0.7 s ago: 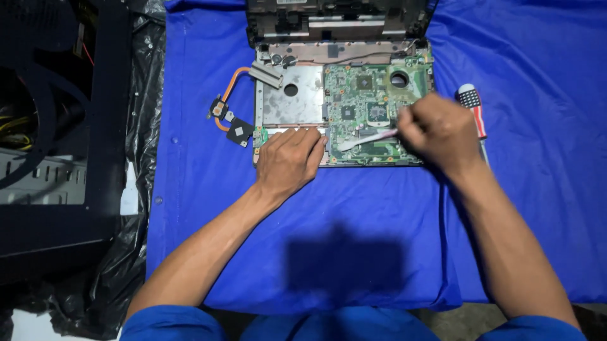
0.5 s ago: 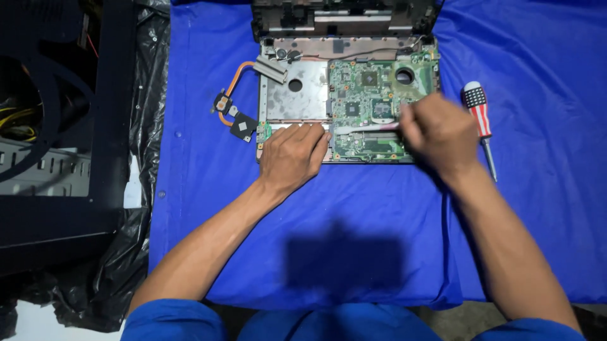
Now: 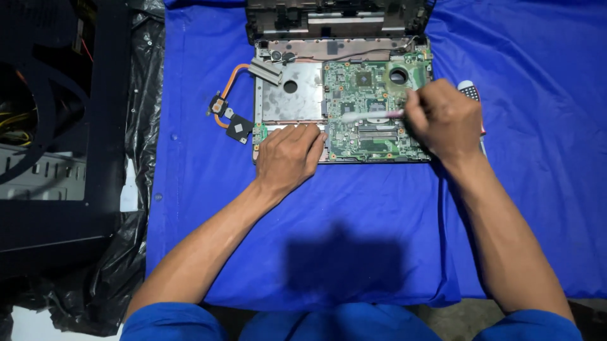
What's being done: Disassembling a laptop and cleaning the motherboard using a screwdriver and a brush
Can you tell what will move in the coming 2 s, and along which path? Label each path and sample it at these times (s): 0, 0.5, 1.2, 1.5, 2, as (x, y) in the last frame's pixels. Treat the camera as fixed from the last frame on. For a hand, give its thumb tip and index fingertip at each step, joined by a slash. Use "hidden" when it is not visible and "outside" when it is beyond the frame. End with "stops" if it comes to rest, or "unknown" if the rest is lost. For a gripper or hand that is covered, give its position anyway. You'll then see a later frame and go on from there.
white and pink toothbrush: (379, 115) (363, 111) (396, 79) (384, 80) (398, 78)
right hand: (409, 92)/(421, 103) (387, 112)/(393, 108) (419, 90)/(419, 83) (409, 95)/(402, 88) (420, 88)/(417, 81)

